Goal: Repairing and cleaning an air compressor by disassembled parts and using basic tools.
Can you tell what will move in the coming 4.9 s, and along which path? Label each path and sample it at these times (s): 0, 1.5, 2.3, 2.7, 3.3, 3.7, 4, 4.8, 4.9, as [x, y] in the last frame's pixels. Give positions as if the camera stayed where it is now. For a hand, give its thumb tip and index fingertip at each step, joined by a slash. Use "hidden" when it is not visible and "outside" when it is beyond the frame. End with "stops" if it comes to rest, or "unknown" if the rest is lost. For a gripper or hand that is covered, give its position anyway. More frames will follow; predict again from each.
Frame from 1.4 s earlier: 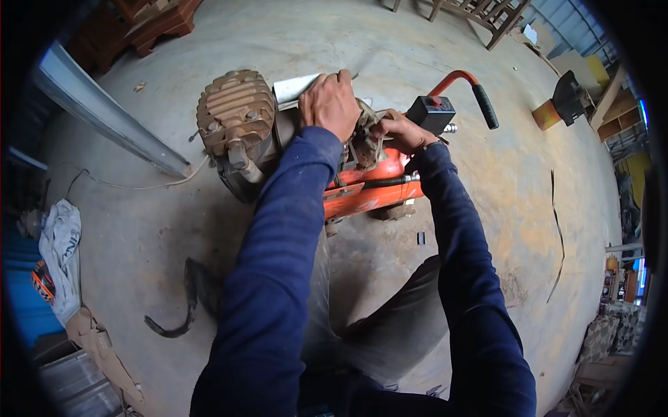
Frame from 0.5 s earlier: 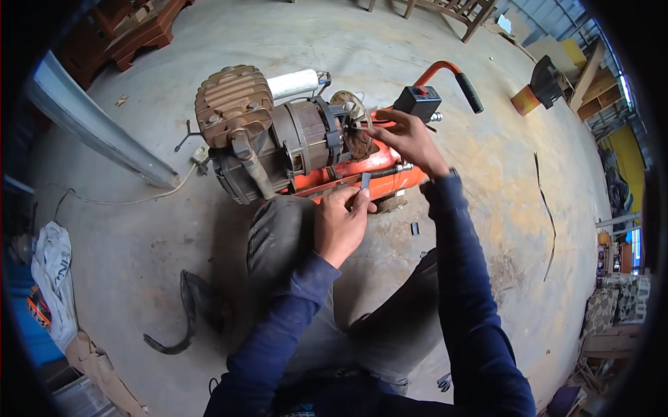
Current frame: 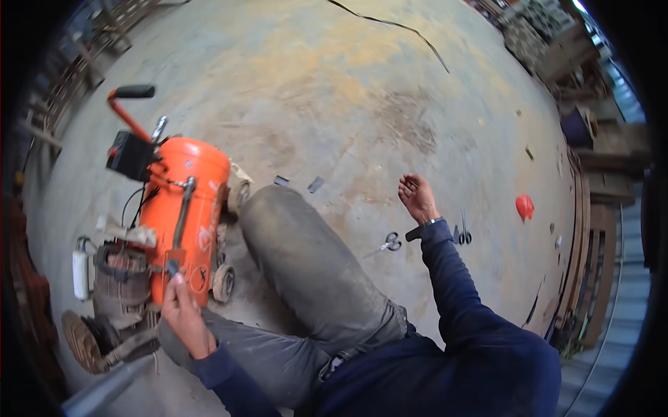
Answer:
black-handled scissors: [387, 245] [277, 243] [253, 246] [264, 255] [244, 275] [237, 276] [188, 223] [153, 219] [155, 219]
small dark rubber piece: [172, 268] [274, 297] [228, 322] [226, 348] [160, 299] [163, 288] hidden hidden hidden
left hand: [177, 275]/[186, 269] [267, 301]/[266, 300] [231, 328]/[239, 330] [230, 350]/[234, 351] [165, 314]/[161, 301] [164, 297]/[163, 288] [108, 244]/[107, 243] [117, 225]/[107, 218] [122, 223]/[108, 219]
right hand: [410, 170]/[402, 172] [265, 265]/[272, 266] [236, 278]/[222, 278] [241, 267]/[224, 276] [208, 316]/[198, 304] [192, 310]/[186, 298] [158, 249]/[158, 239] [136, 232]/[136, 226] [138, 233]/[138, 227]

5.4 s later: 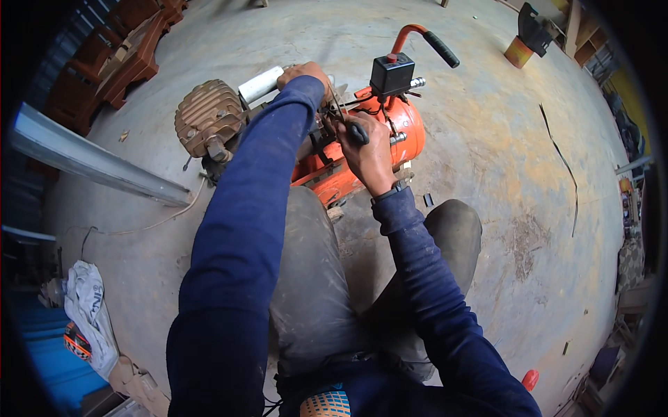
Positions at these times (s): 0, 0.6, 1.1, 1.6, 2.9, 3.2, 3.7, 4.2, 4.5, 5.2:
black-handled scissors: [345, 119] [341, 117] [335, 115] [342, 124] [338, 123] [326, 129] [320, 124] [329, 134] [331, 135] [323, 137]
left hand: [321, 95]/[310, 82] [321, 95]/[311, 81] [324, 106]/[312, 89] [323, 97]/[312, 79] [320, 93]/[313, 81] [322, 84]/[311, 78] [312, 80]/[297, 77] [340, 73]/[334, 63] [344, 91]/[329, 90] [345, 92]/[323, 93]
right hand: [341, 124]/[341, 122] [337, 121]/[342, 123] [333, 124]/[335, 119] [339, 123]/[343, 122] [335, 128]/[337, 120] [329, 132]/[331, 121] [324, 133]/[327, 123] [335, 141]/[329, 121] [330, 141]/[327, 124] [325, 136]/[327, 119]

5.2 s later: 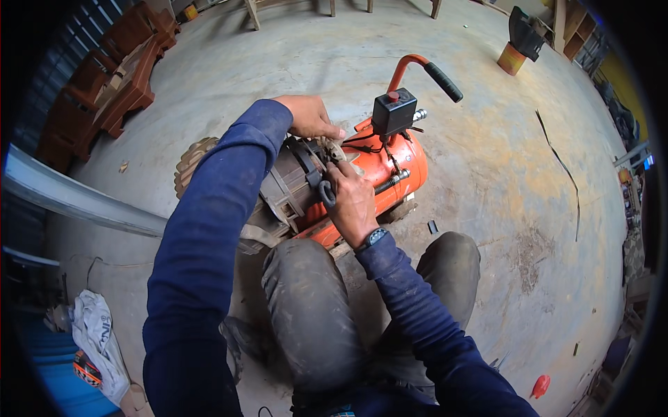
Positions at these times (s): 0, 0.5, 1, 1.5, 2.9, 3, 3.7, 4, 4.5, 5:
black-handled scissors: [327, 188] [440, 202] [408, 242] stops
dirty white plastic motor fan: [335, 153] [335, 153] [335, 153] [333, 151] [325, 141] [325, 140] [333, 133] [332, 134] [326, 134] [328, 142]
left hand: [346, 138]/[323, 136] [329, 136]/[303, 138] [308, 67]/[290, 75] [333, 64]/[316, 72] [229, 116]/[216, 138] [229, 116]/[216, 139] [231, 114]/[217, 138] [231, 114]/[217, 132] stops
right hand: [328, 184]/[329, 165] [430, 200]/[429, 193] [381, 157]/[374, 158] [318, 117]/[308, 134] [317, 125]/[307, 144] [316, 125]/[306, 145] [320, 120]/[299, 132] [323, 115]/[300, 124] [317, 117]/[295, 113] [318, 127]/[305, 134]

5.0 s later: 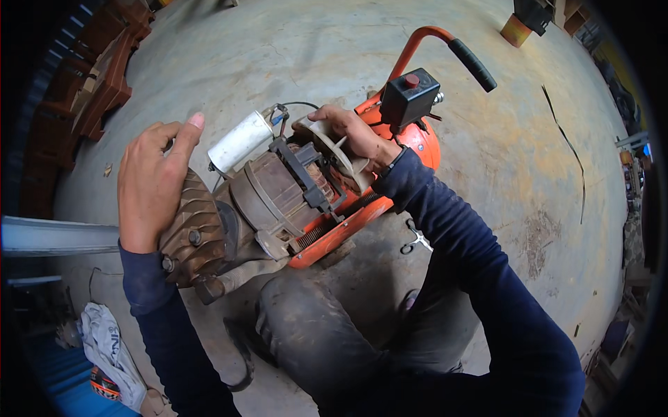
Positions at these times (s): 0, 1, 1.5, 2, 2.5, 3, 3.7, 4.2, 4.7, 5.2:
dirty white plastic motor fan: [333, 154] [331, 155] [328, 162] [326, 160] [347, 125] [347, 125] [347, 125] hidden hidden hidden
left hand: [197, 120]/[183, 141] [183, 121]/[170, 149] [170, 129]/[167, 150] [178, 129]/[173, 150] [183, 130]/[179, 147] [171, 317]/[192, 329] outside [564, 163]/[555, 170] [594, 55]/[592, 56] [589, 59]/[586, 61]
right hand: [313, 118]/[297, 126] [304, 106]/[284, 125] [325, 101]/[306, 122] [296, 112]/[280, 130] [353, 111]/[334, 108] [541, 351]/[537, 354] [609, 338]/[602, 341] [638, 265]/[633, 269] [623, 216]/[621, 219] [634, 137]/[632, 139]

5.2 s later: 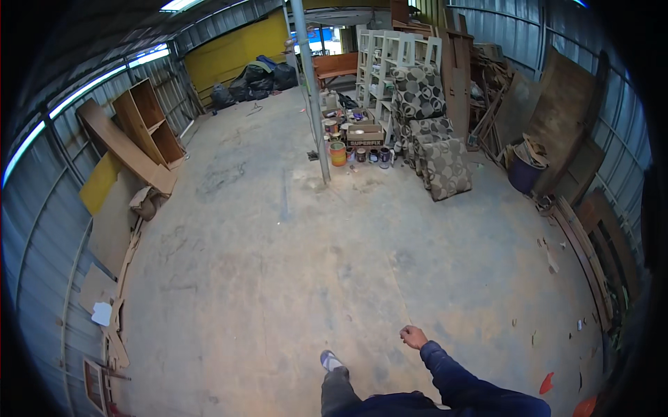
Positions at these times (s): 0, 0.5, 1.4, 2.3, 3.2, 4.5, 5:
small white glue bottle: hidden hidden hidden [359, 62] [365, 61] [281, 65] [266, 73]
small white bottle cap: hidden hidden hidden [361, 60] [366, 59] [284, 69] [269, 78]
left hand: outside [250, 243]/[251, 244] [250, 137]/[251, 139] [267, 107]/[266, 110] [290, 88]/[288, 90] [287, 83]/[288, 84] [272, 93]/[273, 94]
right hand: [403, 333]/[403, 334] [383, 309]/[381, 313] [314, 174]/[315, 177] [313, 106]/[315, 108] [377, 72]/[381, 72] [285, 82]/[286, 82] [270, 97]/[271, 94]

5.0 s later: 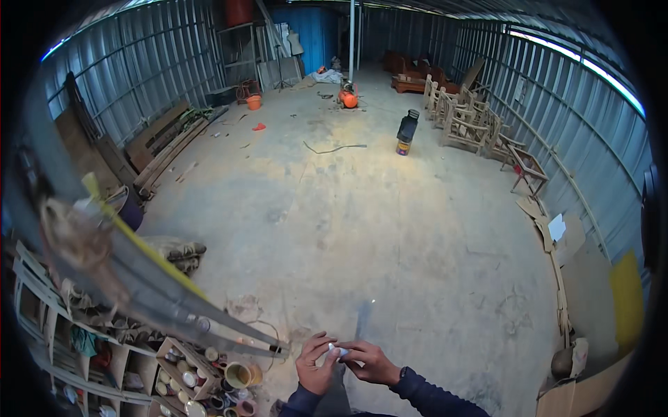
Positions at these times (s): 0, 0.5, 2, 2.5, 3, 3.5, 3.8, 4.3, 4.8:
small white glue bottle: [342, 353] [368, 139] [298, 56] [299, 54] [312, 50] [327, 56] [335, 69] [339, 83] [338, 84]
small white bottle cap: [332, 347] [330, 136] [293, 65] [303, 57] [309, 52] hidden hidden hidden hidden
left hand: [335, 349]/[335, 342] [325, 164]/[328, 169] [294, 81]/[295, 80] [300, 69]/[300, 69] [308, 64]/[308, 65] [321, 70]/[321, 70] [331, 81]/[331, 82] [338, 91]/[339, 92] [337, 91]/[339, 92]
right hand: [345, 364]/[341, 359] [370, 177]/[370, 171] [298, 74]/[300, 73] [300, 66]/[302, 66] [318, 83]/[318, 84] [324, 90]/[324, 91] [332, 105]/[333, 105] [335, 117]/[336, 117] [335, 117]/[338, 118]

